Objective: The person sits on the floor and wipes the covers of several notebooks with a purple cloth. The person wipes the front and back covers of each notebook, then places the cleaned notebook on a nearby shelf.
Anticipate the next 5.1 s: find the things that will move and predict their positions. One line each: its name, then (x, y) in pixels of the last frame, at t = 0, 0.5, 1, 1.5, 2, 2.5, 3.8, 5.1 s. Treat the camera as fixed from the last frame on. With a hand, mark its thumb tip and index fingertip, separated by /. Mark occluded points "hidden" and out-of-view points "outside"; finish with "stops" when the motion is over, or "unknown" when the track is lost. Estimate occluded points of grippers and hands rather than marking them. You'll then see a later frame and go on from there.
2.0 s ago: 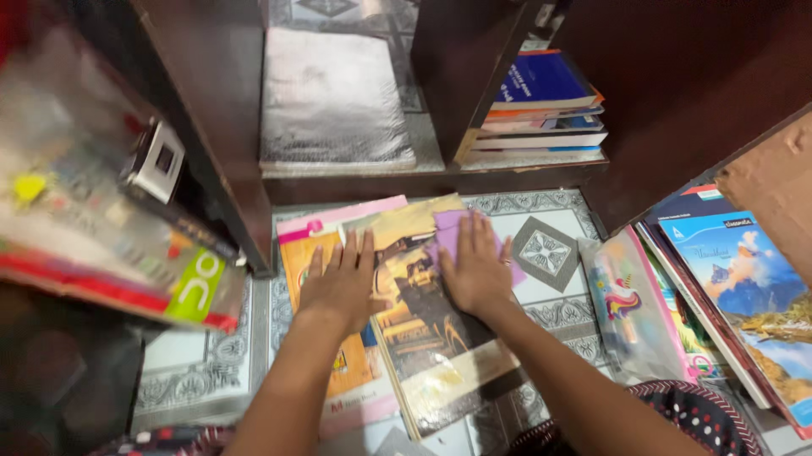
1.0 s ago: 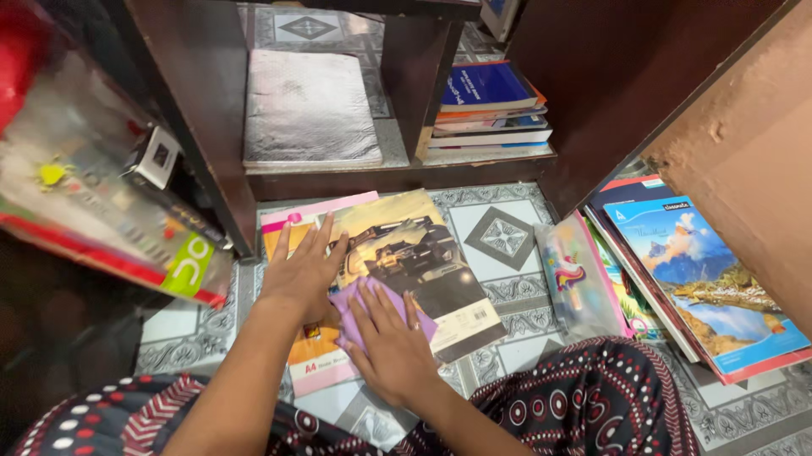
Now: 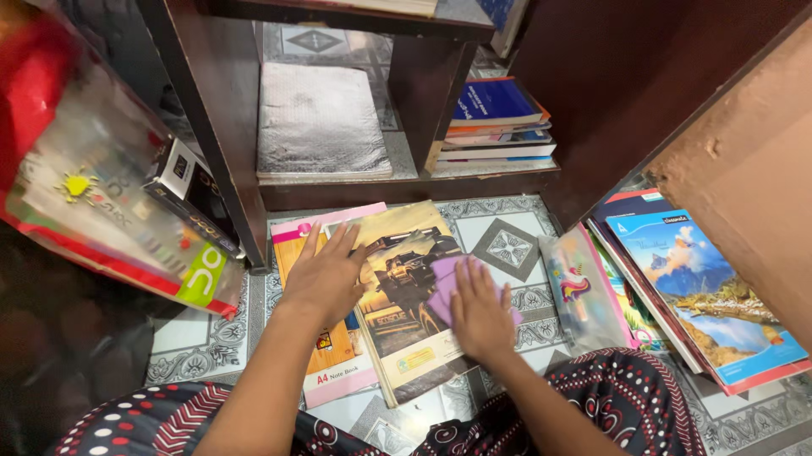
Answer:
purple cloth: (467, 291) (400, 258) (412, 257) (458, 300) (484, 299) (414, 321) (433, 227) (375, 236)
beige notebook with car cover: (412, 298) (434, 301) (423, 302) (419, 299) (416, 295) (423, 286) (407, 291) (424, 295)
left hand: (365, 289)/(364, 245) (361, 264)/(366, 230) (364, 283)/(350, 241) (361, 295)/(351, 251) (364, 297)/(358, 252) (361, 294)/(355, 247) (342, 267)/(351, 241) (351, 265)/(356, 227)
right hand: (452, 294)/(461, 260) (373, 276)/(374, 240) (400, 267)/(405, 231) (438, 298)/(456, 264) (466, 300)/(481, 267) (408, 339)/(403, 294) (413, 227)/(437, 202) (354, 272)/(355, 223)

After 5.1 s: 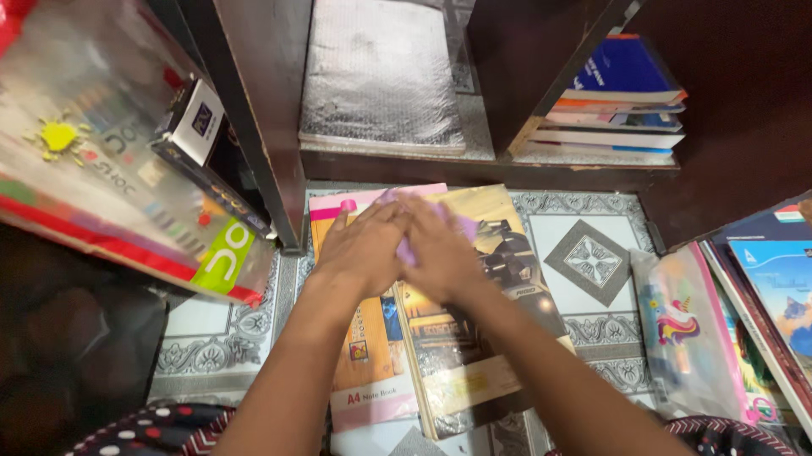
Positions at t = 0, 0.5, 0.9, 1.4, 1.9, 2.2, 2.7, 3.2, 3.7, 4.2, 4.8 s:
purple cloth: (425, 225) (537, 279) (433, 341) (530, 311) (431, 258) (532, 248) (542, 289) (552, 334) stops
beige notebook with car cover: (476, 307) (465, 291) (471, 282) (466, 296) (485, 301) (471, 298) (456, 297) (472, 283) (472, 259) (439, 163) (377, 111)
left hand: (393, 257)/(404, 211) (383, 269)/(400, 228) (378, 278)/(399, 241) (381, 269)/(400, 236) (391, 290)/(385, 212) (430, 263)/(385, 218) (418, 273)/(400, 278) (467, 245)/(444, 244) (506, 187)/(501, 184) (558, 318)/(532, 222) (419, 162)/(447, 116)
right hand: (394, 262)/(401, 204) (515, 286)/(549, 249) (395, 368)/(435, 309) (515, 326)/(535, 278) (381, 296)/(398, 230) (514, 258)/(535, 223) (523, 299)/(547, 264) (546, 331)/(537, 269) (544, 303)/(557, 200) (520, 206)/(544, 155) (450, 105)/(440, 105)

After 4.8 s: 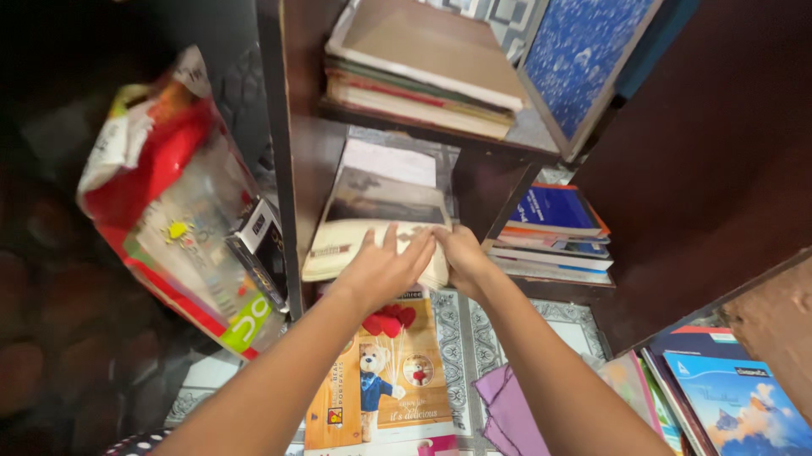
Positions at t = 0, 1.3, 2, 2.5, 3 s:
beige notebook with car cover: (381, 228) (384, 196) stops
orange and pink teddy bear notebook: (378, 374) (378, 374) (391, 389) (368, 344) (368, 344)
blue notebook with mountain cover: (746, 412) (746, 412) (746, 412) (746, 412) (777, 446)
left hand: (405, 269)/(427, 238) (382, 283)/(392, 257) (419, 430)/(406, 370) (618, 424)/(622, 391) outside/(681, 434)
right hand: (432, 229)/(427, 228) (491, 365)/(475, 323) (532, 428)/(528, 387) outside/(705, 447) outside/(739, 453)

